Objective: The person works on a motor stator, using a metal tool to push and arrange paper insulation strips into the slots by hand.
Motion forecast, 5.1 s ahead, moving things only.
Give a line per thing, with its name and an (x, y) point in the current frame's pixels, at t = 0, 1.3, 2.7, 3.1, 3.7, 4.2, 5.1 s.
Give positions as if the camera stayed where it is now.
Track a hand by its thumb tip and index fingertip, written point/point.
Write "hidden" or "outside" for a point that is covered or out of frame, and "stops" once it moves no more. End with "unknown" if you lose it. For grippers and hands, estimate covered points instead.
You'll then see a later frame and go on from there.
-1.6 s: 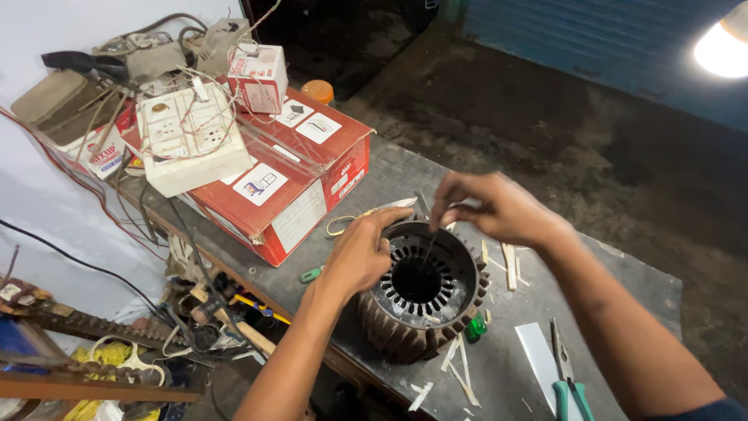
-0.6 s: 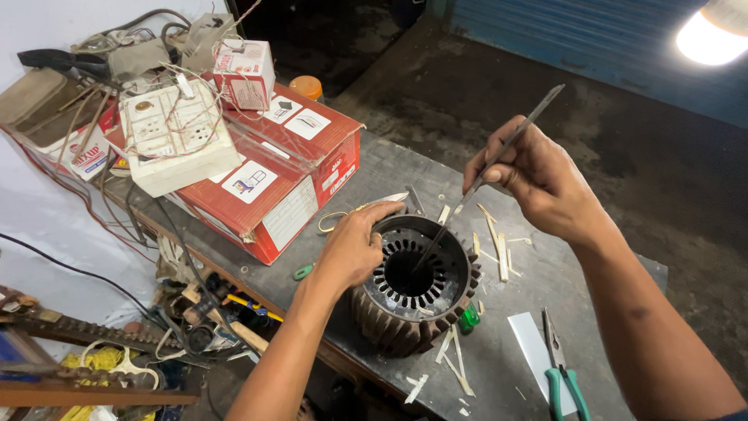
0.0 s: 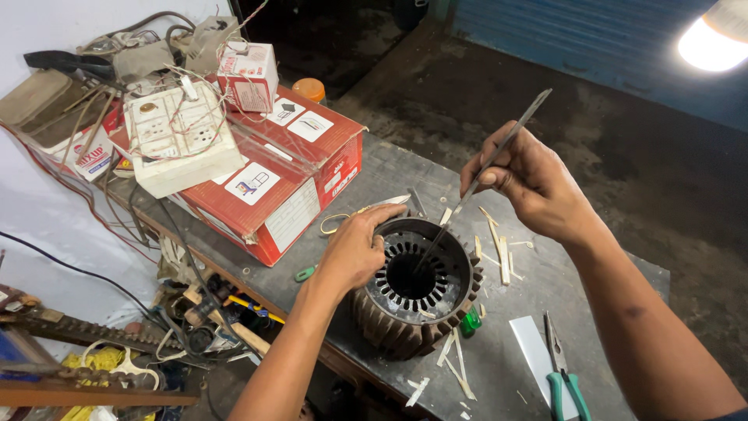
flat metal hacksaw blade: (477, 181) (437, 229) (459, 207) (449, 212) (441, 225) (432, 227) (440, 220)
right hand: (482, 173)/(489, 162) (440, 238)/(446, 229) (455, 206)/(446, 208) (452, 218)/(437, 222) (453, 220)/(440, 225) (450, 221)/(440, 220) (445, 226)/(450, 217)

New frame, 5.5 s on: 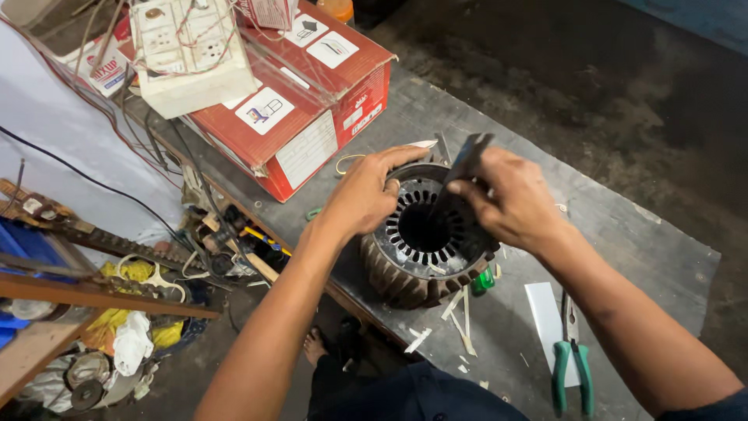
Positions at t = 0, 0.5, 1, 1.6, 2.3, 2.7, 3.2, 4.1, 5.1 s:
flat metal hacksaw blade: (457, 177) (454, 178) (466, 173) (471, 167) (468, 176) (479, 161) (471, 168) (459, 176) (573, 135)
right hand: (451, 186)/(468, 175) (452, 192)/(458, 175) (462, 176)/(472, 163) (466, 174)/(474, 161) (464, 187)/(470, 173) (489, 170)/(491, 154) (476, 180)/(471, 166) (475, 183)/(465, 174) (561, 144)/(572, 134)

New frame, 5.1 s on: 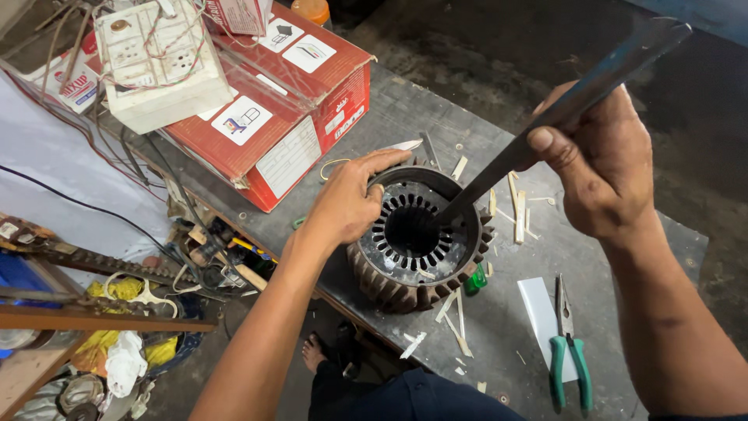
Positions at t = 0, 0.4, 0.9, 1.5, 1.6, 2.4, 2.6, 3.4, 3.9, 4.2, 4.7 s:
flat metal hacksaw blade: (549, 126) (529, 137) (454, 178) (448, 188) (446, 187) (454, 180) (458, 179) (447, 190) (469, 177) (474, 172) (457, 169)
right hand: (538, 136)/(549, 126) (519, 143)/(530, 125) (448, 191)/(439, 171) (435, 217)/(441, 184) (434, 215)/(441, 185) (439, 201)/(444, 177) (447, 202)/(449, 181) (439, 215)/(441, 197) (449, 198)/(458, 179) (451, 196)/(459, 174) (444, 196)/(451, 175)

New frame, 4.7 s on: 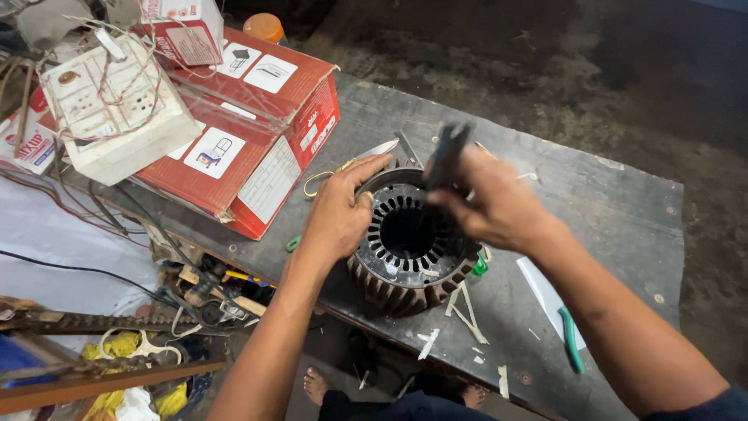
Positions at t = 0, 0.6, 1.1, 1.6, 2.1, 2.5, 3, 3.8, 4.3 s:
flat metal hacksaw blade: (443, 167) (449, 166) (516, 154) (512, 169) (506, 175) (468, 215) (469, 217) (432, 233) (450, 228)
right hand: (435, 196)/(438, 174) (435, 198)/(438, 182) (475, 179)/(492, 146) (471, 188)/(478, 145) (472, 198)/(473, 173) (445, 235)/(456, 215) (448, 233)/(450, 217) (442, 258)/(426, 245) (453, 252)/(438, 241)

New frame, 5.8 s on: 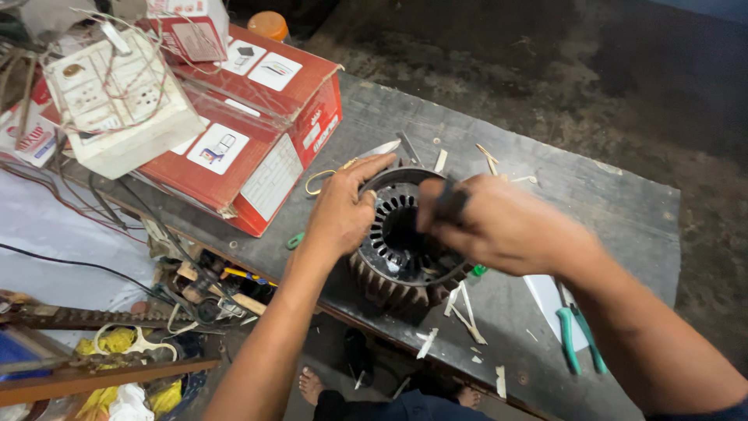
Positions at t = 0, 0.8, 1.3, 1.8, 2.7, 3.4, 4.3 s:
flat metal hacksaw blade: (446, 208) (471, 190) (500, 202) (507, 204) (443, 223) stops
right hand: (431, 235)/(420, 223) (451, 213)/(443, 190) (479, 215)/(471, 202) (488, 213)/(484, 203) (435, 243)/(427, 232) (438, 248)/(428, 237) (448, 244)/(436, 233)

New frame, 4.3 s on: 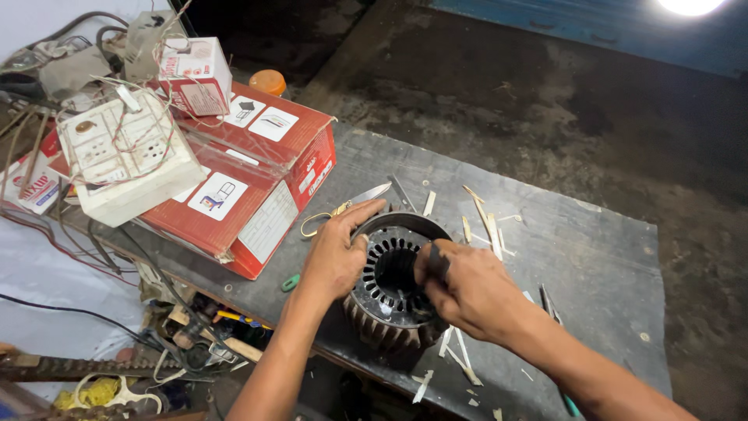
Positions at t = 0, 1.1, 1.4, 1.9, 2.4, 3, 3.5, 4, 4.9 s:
flat metal hacksaw blade: (436, 264) (496, 233) (469, 237) (453, 239) (421, 265) (391, 272) (394, 279) (431, 285) (360, 275)
round finned motor stator: (403, 281) (405, 281) (403, 281) (403, 281) (402, 281) (405, 277) (404, 280) (399, 280) (376, 252)
left hand: (361, 239)/(380, 203) (361, 240)/(380, 201) (361, 239)/(379, 201) (362, 238)/(381, 200) (361, 237)/(380, 200) (359, 234)/(378, 199) (361, 237)/(378, 200) (361, 266)/(347, 225) (333, 229)/(360, 196)
right hand: (439, 284)/(427, 274) (463, 255)/(474, 255) (435, 266)/(454, 263) (415, 269)/(435, 256) (400, 291)/(404, 279) (387, 297)/(390, 281) (399, 301)/(396, 285) (404, 311)/(413, 288) (344, 280)/(358, 262)

